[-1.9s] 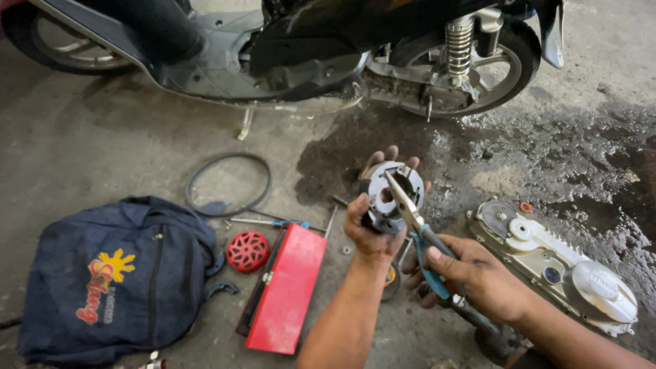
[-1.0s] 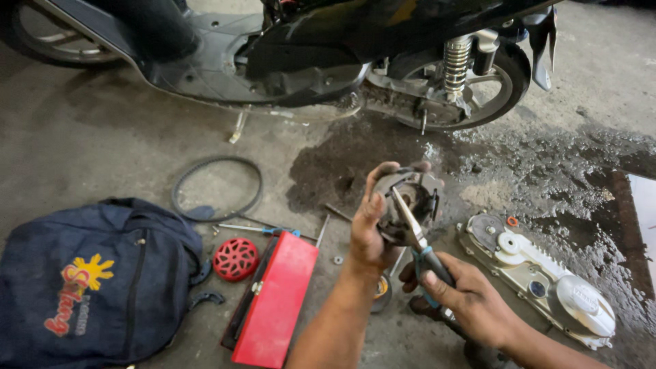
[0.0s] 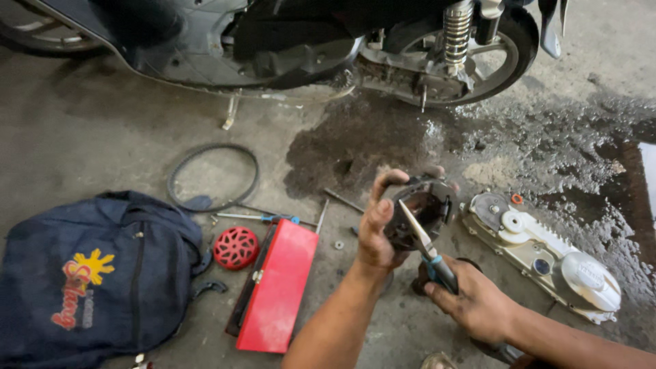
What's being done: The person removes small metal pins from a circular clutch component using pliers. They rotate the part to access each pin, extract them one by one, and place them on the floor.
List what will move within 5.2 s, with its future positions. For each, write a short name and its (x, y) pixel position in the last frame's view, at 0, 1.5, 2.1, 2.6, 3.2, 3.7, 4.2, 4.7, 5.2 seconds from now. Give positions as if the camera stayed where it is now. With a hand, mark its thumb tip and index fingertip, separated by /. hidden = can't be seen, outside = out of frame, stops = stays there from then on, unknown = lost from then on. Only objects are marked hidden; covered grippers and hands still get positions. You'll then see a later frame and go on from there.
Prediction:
round metal clutch plate: (419, 212) (408, 209) (397, 207) (398, 212) (399, 214) (396, 207) (393, 205) (400, 203) (389, 195)
blue-handled needle-nose pliers: (429, 253) (428, 241) (382, 171) (379, 205) (377, 195) (409, 159) (439, 138) (436, 141) (397, 157)
left hand: (388, 205)/(406, 176) (394, 200)/(394, 169) (358, 175)/(387, 163) (364, 174)/(390, 175) (361, 175)/(395, 178) (353, 170)/(390, 167) (360, 178)/(382, 163) (387, 192)/(386, 164) (393, 189)/(376, 163)
right hand: (427, 290)/(434, 287) (433, 282)/(428, 272) (402, 188)/(401, 158) (408, 205)/(394, 181) (407, 204)/(393, 181) (403, 189)/(406, 161) (423, 168)/(432, 147) (428, 175)/(437, 151) (401, 186)/(411, 161)

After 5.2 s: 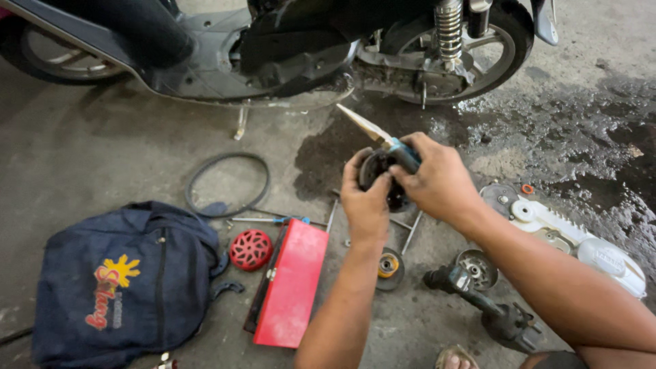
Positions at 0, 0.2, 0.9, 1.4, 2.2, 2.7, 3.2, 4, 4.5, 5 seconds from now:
round metal clutch plate: (383, 179) (379, 174) (367, 171) (277, 193) (277, 204) (298, 176) (326, 173) (334, 178) (337, 179) (329, 179)
blue-handled needle-nose pliers: (387, 141) (382, 144) (402, 123) (364, 216) (353, 194) (384, 167) (367, 192) (365, 199) (364, 200) (353, 204)
left hand: (388, 174)/(370, 151) (389, 172)/(370, 155) (373, 174)/(347, 154) (266, 216)/(267, 179) (237, 225)/(255, 194) (246, 191)/(272, 147) (276, 180)/(302, 138) (291, 179)/(314, 140) (295, 182)/(318, 141) (287, 191)/(302, 140)
right hand: (393, 168)/(402, 145) (386, 169)/(396, 147) (383, 158)/(391, 140) (356, 235)/(359, 229) (351, 208)/(353, 214) (393, 196)/(392, 189) (383, 218)/(376, 225) (379, 221)/(371, 230) (376, 220)/(372, 233) (367, 231)/(367, 243)

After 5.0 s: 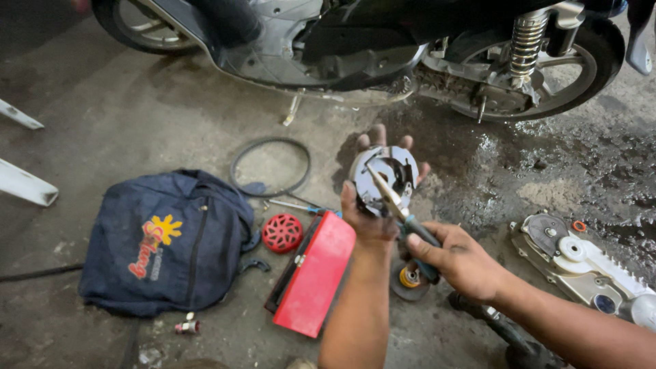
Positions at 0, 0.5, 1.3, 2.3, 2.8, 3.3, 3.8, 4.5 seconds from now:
round metal clutch plate: (384, 180) (395, 180) (394, 193) (412, 196) (415, 199) (420, 202) (420, 191) (418, 189)
blue-handled needle-nose pliers: (400, 210) (409, 209) (414, 217) (433, 216) (437, 219) (444, 223) (439, 216) (430, 221)
left hand: (341, 186)/(363, 137) (351, 161)/(386, 139) (362, 177)/(392, 154) (386, 173)/(412, 158) (386, 175)/(416, 160) (392, 180)/(422, 161) (390, 177)/(410, 149) (379, 188)/(399, 149)
right hand: (411, 240)/(407, 252) (409, 235)/(412, 245) (420, 254)/(423, 250) (443, 250)/(449, 249) (444, 256)/(449, 254) (449, 260)/(452, 258) (446, 247)/(439, 248) (439, 246)/(435, 251)

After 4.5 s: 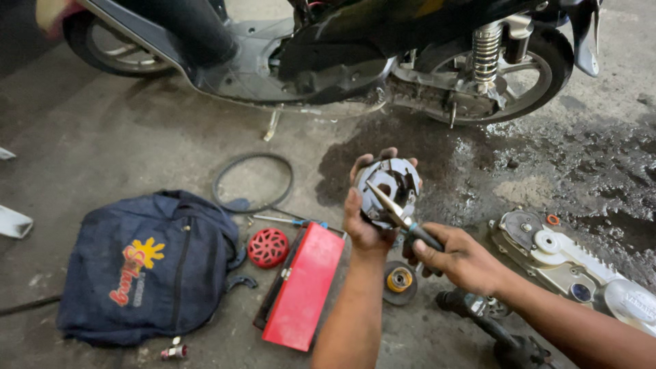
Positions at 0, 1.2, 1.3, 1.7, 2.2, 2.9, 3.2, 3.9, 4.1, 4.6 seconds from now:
round metal clutch plate: (388, 193) (403, 207) (402, 207) (400, 219) (411, 226) (398, 206) (391, 204) (403, 205) stops
blue-handled needle-nose pliers: (405, 222) (416, 238) (415, 241) (415, 254) (422, 257) (420, 236) (421, 241) (418, 170) (419, 170) (423, 173)
left hand: (351, 194)/(368, 156) (371, 178)/(408, 159) (378, 189)/(410, 164) (388, 209)/(423, 190) (401, 209)/(431, 198) (377, 187)/(399, 170) (369, 185)/(385, 166) (387, 189)/(394, 173) (392, 191)/(394, 175) (400, 192)/(397, 177)
right hand: (415, 246)/(412, 251) (414, 268)/(418, 269) (415, 271)/(419, 270) (424, 282)/(413, 272) (429, 293)/(424, 285) (430, 280)/(427, 276) (443, 274)/(424, 265) (402, 198)/(418, 181) (403, 198)/(417, 184) (403, 198)/(416, 188)

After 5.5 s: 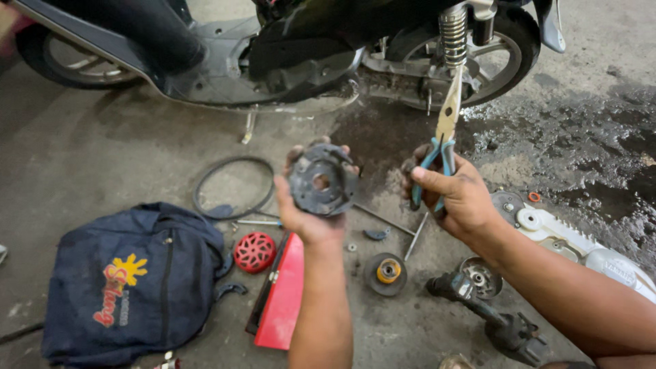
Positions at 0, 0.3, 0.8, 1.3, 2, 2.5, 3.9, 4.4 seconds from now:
round metal clutch plate: (322, 180) (321, 182) (320, 183) (297, 185) (302, 203) (291, 210) (327, 200) (350, 200)
blue-handled needle-nose pliers: (444, 136) (456, 131) (456, 140) (376, 194) (362, 229) (369, 237) stops
curved dark clutch shoe: (376, 234) (376, 234) (376, 234) (376, 234) (369, 209) (364, 191) (401, 179) (397, 179)
left hand: (274, 180)/(296, 148) (268, 181)/(292, 146) (268, 181)/(291, 148) (246, 191)/(267, 155) (258, 207)/(287, 177) (245, 219)/(264, 187) (270, 195)/(302, 160) (298, 195)/(330, 157)
right hand: (418, 172)/(419, 154) (428, 167)/(428, 144) (424, 175)/(425, 155) (371, 214)/(368, 215) (362, 245)/(365, 226) (355, 189)/(351, 178) (417, 191)/(399, 163) (405, 184)/(392, 164)

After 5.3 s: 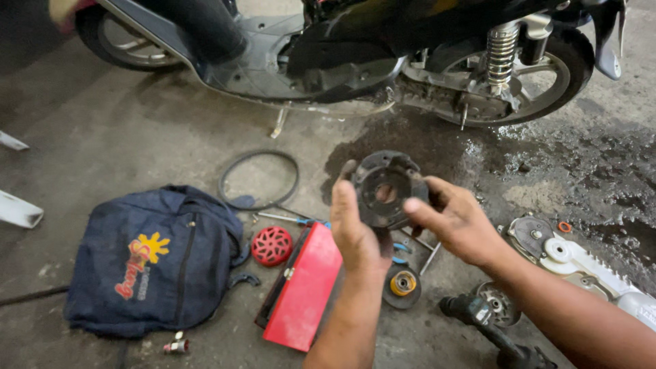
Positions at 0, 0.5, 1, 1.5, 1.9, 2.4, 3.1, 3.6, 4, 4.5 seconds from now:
curved dark clutch shoe: (418, 192) (430, 194) (414, 210) (419, 187) (426, 196) (430, 210) (431, 203) (436, 199) (437, 197) (434, 212)
left hand: (340, 186)/(351, 162) (394, 211)/(379, 163) (374, 205)/(361, 166) (386, 199)/(360, 166) (396, 208)/(378, 166) (378, 205)/(369, 169) (384, 197)/(371, 170) (393, 199)/(368, 165) (394, 203)/(369, 166) (375, 199)/(367, 161)
right hand: (412, 201)/(407, 194) (413, 214)/(408, 198) (420, 223)/(397, 197) (411, 213)/(402, 194) (421, 217)/(415, 211) (432, 223)/(417, 213) (429, 234)/(417, 197) (432, 233)/(419, 198) (417, 226)/(410, 205) (431, 242)/(418, 213)

